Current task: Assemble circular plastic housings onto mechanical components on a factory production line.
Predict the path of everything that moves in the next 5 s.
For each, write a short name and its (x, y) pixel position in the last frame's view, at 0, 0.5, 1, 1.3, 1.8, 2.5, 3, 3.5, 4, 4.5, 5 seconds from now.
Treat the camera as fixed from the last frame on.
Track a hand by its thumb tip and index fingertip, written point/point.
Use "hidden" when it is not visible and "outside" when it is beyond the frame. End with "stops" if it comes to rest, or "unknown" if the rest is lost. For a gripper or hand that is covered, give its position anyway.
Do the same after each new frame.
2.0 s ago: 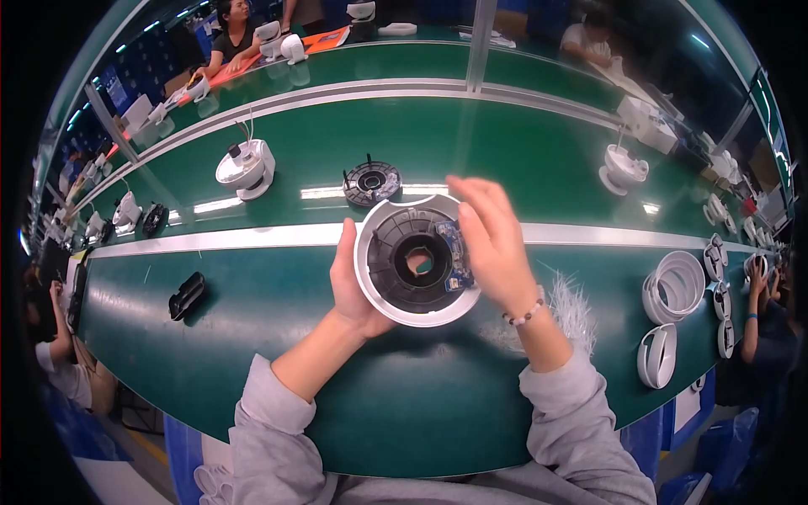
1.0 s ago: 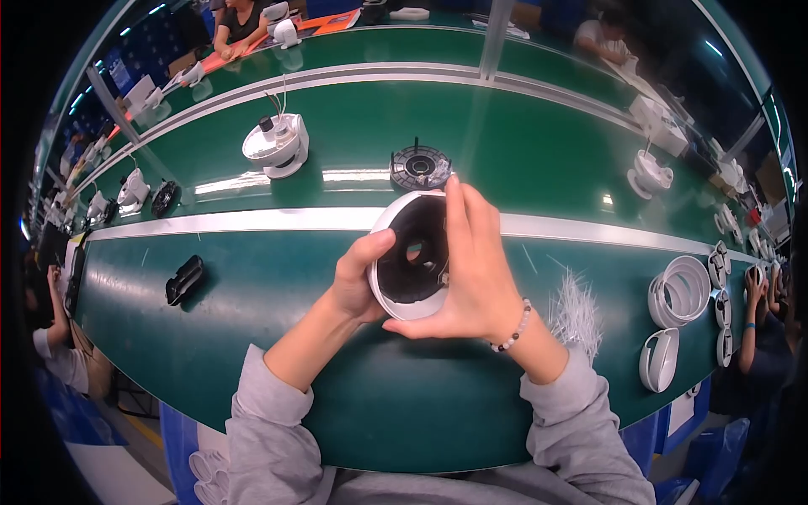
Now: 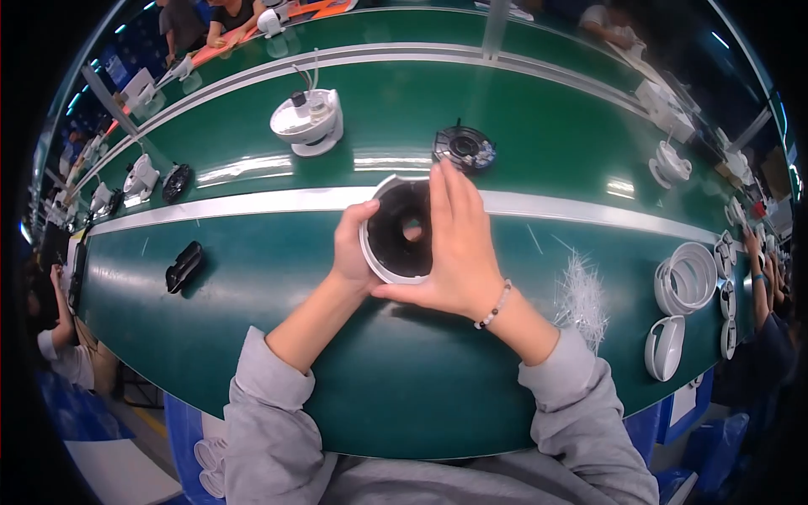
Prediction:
white plastic housing ring: (409, 230) (211, 158) (241, 157) stops
black disc with circuit board: (410, 231) (209, 160) (241, 159) stops
white plastic housing ring: (665, 347) (665, 347) (644, 365) (623, 330) (394, 310) (403, 235) (315, 282) (285, 305) (258, 288) (237, 290) (219, 295)
black disc with circuit board: (463, 148) (463, 148) (463, 148) (476, 141) (344, 163) (334, 228) (297, 280) (276, 302) (245, 293) (216, 294) (204, 297)
left hand: (370, 198)/(414, 189) (184, 163)/(193, 157) (343, 107)/(354, 79) (472, 131)/(457, 103) (336, 179)/(335, 159) (335, 259)/(323, 211) (252, 221)/(324, 230) (257, 234)/(297, 254) (220, 232)/(273, 248) (211, 233)/(256, 241) (195, 232)/(246, 252)
right hand: (387, 288)/(434, 168) (677, 344)/(702, 328) (656, 383)/(657, 381) (614, 382)/(618, 385) (358, 368)/(338, 314) (348, 283)/(412, 189) (297, 345)/(321, 211) (294, 367)/(239, 252) (252, 357)/(238, 225) (228, 352)/(215, 235) (223, 345)/(211, 241)

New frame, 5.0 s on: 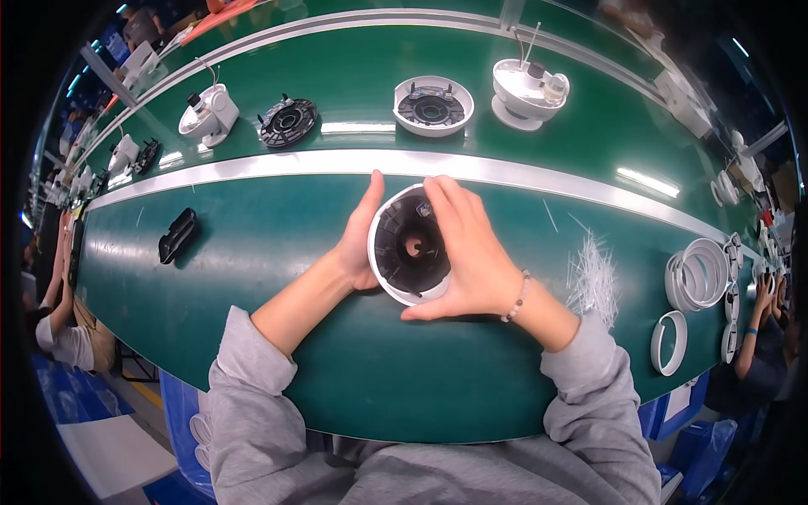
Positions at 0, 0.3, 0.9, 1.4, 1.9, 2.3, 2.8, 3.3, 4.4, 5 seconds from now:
white plastic housing ring: (415, 245) (395, 244) (369, 195) (352, 176) (345, 77) (438, 85) stops
black disc with circuit board: (415, 245) (394, 242) (369, 191) (351, 178) (345, 80) (439, 89) stops
white plastic housing ring: (669, 343) (669, 343) (669, 343) (669, 343) (640, 350) (617, 354) (614, 340) (610, 215) (382, 278) (401, 177)
black disc with circuit board: (288, 122) (288, 122) (288, 122) (288, 122) (288, 122) (288, 122) (264, 127) (240, 190) (127, 134) (268, 160)
left hand: (375, 171)/(447, 200) (375, 208)/(413, 207) (316, 200)/(373, 166) (311, 174)/(355, 156) (337, 83)/(341, 72) (338, 78)/(331, 77) (284, 120)/(279, 105) (260, 159)/(248, 145) (155, 113)/(133, 94) (290, 224)/(313, 186)
right hand: (416, 305)/(435, 180) (398, 303)/(407, 182) (415, 165)/(452, 121) (402, 137)/(398, 161) (593, 294)/(631, 257) (587, 330)/(604, 322) (588, 379)/(622, 350) (516, 331)/(520, 331) (327, 328)/(301, 212) (275, 232)/(374, 110)

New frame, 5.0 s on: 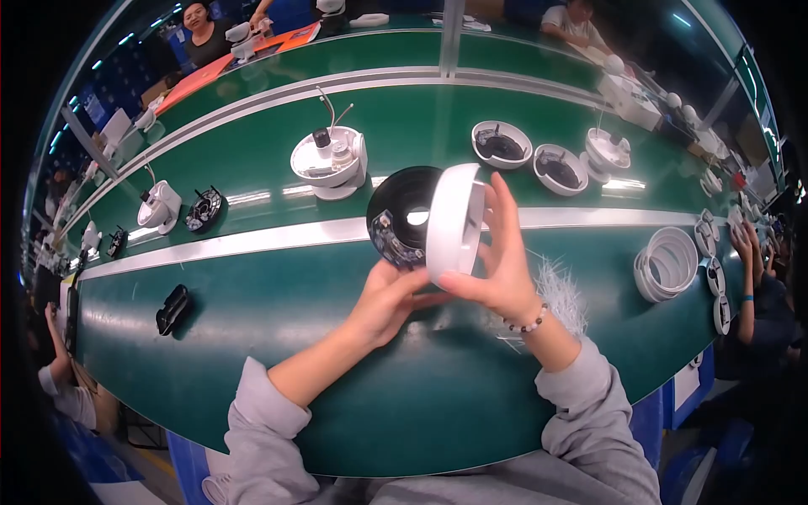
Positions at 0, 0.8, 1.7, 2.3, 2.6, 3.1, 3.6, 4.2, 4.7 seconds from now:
white plastic housing ring: (456, 225) (346, 256) (266, 278) (223, 291) (188, 304) (187, 302) (179, 307) (171, 265) (246, 181)
black disc with circuit board: (412, 217) (280, 218) (255, 283) (232, 293) (207, 298) (194, 299) (185, 305) (178, 267) (248, 184)
white plastic housing ring: hidden hidden hidden hidden hidden hidden (280, 351) (280, 351) (517, 329)
left hand: (426, 276)/(426, 241) (300, 241)/(292, 196) (238, 278)/(281, 248) (220, 268)/(257, 250) (200, 254)/(251, 257) (192, 256)/(244, 257) (188, 258)/(230, 269) (193, 232)/(227, 220) (251, 164)/(258, 157)
right hand: (440, 284)/(496, 175) (390, 317)/(410, 172) (298, 302)/(321, 229) (249, 324)/(289, 233) (236, 343)/(231, 239) (214, 335)/(231, 246) (216, 342)/(208, 257) (205, 300)/(201, 222) (553, 291)/(577, 259)

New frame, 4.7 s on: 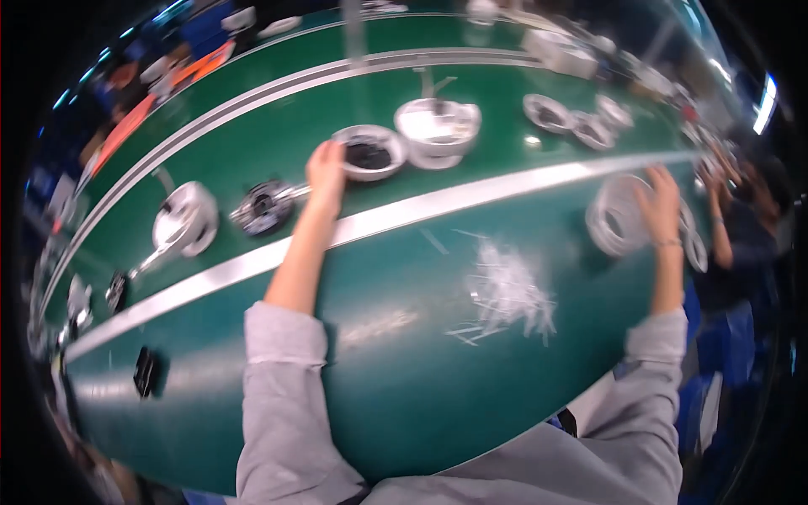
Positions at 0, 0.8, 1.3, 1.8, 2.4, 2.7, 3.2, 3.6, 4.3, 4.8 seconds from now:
white plastic housing ring: (367, 151) (326, 169) stops
black disc with circuit board: (367, 155) (326, 173) stops
white plastic housing ring: (627, 211) (420, 259) (285, 365) (255, 369) (196, 333) (179, 361) (164, 365) (163, 368) (143, 392) (111, 386)
black disc with circuit board: (263, 207) (265, 233) (250, 280) (212, 293) (216, 323) (210, 347) (197, 351) (180, 361) (154, 386) (125, 379)
left hand: (335, 144)/(330, 141) (250, 237)/(244, 223) (243, 293)/(237, 284) (202, 299)/(202, 278) (201, 338)/(206, 284) (169, 318)/(219, 301) (175, 324)/(202, 312) (156, 325)/(196, 318) (153, 394)/(171, 351) (119, 371)/(138, 348)
right hand: (637, 185)/(642, 166) (488, 232)/(476, 203) (345, 382)/(289, 308) (317, 392)/(254, 301) (234, 359)/(239, 247) (227, 392)/(197, 284) (208, 399)/(184, 295) (204, 400)/(170, 314) (179, 421)/(140, 356) (138, 397)/(112, 331)

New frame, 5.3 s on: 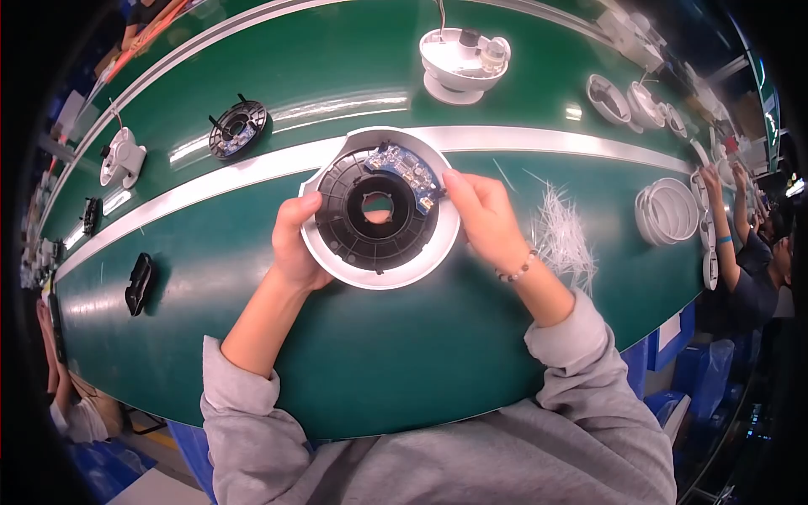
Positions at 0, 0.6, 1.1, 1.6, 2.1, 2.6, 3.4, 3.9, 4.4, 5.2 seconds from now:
white plastic housing ring: (380, 208) (381, 238) (327, 246) (321, 307) (262, 303) (278, 332) (79, 219) (163, 140) (133, 160) (133, 160)
black disc with circuit board: (377, 207) (381, 232) (332, 230) (316, 270) (277, 305) (266, 290) (103, 202) (169, 140) (144, 158) (144, 158)
white plastic housing ring: hidden hidden hidden hidden hidden (618, 256) (618, 256) (618, 256) (609, 253) (90, 365)
black disc with circuit board: (237, 129) (237, 129) (237, 129) (237, 129) (237, 129) (237, 129) (237, 129) (237, 129) (255, 121) (129, 183)
left hand: (309, 193)/(372, 170) (318, 195)/(372, 175) (300, 187)/(299, 167) (325, 325)/(286, 274) (271, 331)/(234, 269) (289, 403)/(242, 388) (145, 141)/(163, 149) (160, 139)/(162, 149) (243, 104)/(243, 85) (128, 206)/(132, 179)
right hand: (447, 173)/(428, 201) (446, 204)/(420, 211) (415, 222)/(399, 200) (418, 316)/(393, 222) (364, 284)/(353, 241) (388, 171)/(341, 242) (315, 210)/(288, 190) (562, 273)/(584, 250) (604, 270)/(601, 256) (232, 360)/(222, 360)

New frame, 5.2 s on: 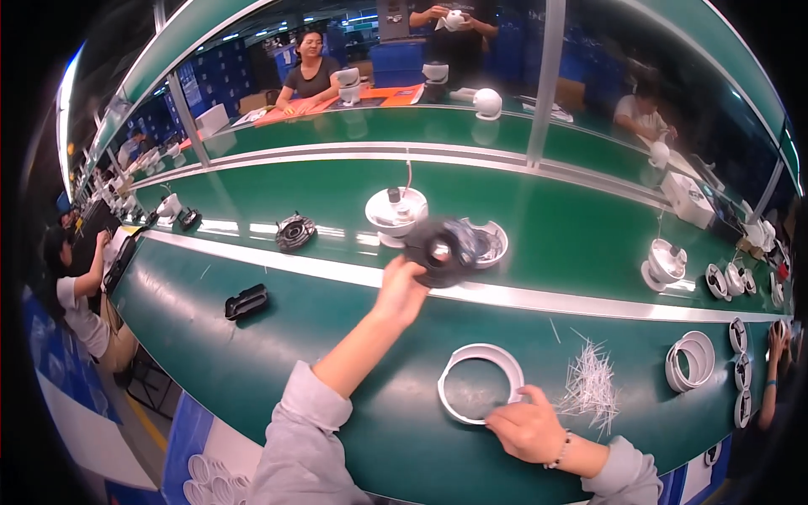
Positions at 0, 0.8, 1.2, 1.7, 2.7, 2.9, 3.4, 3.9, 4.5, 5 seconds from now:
white plastic housing ring: (481, 384) (519, 287) (477, 296) (475, 303) (457, 319) (455, 321) (456, 320) (464, 307) (471, 296) (352, 233)
black disc with circuit board: (442, 250) (436, 259) (463, 302) (451, 313) (454, 328) (453, 330) (454, 334) (464, 314) (469, 305) (353, 235)
left hand: (426, 267)/(430, 246) (432, 294)/(422, 243) (437, 324)/(464, 283) (421, 275)/(473, 290) (420, 276)/(475, 295) (422, 274)/(477, 298) (442, 291)/(474, 312) (450, 327)/(460, 292) (443, 319)/(460, 288) (340, 237)/(347, 234)
right hand: (504, 422)/(499, 420) (530, 343)/(558, 253) (456, 354)/(509, 264) (461, 365)/(498, 261) (452, 377)/(472, 279) (453, 380)/(470, 282) (452, 385)/(470, 287) (444, 358)/(493, 280) (447, 348)/(499, 268) (574, 344)/(610, 293)

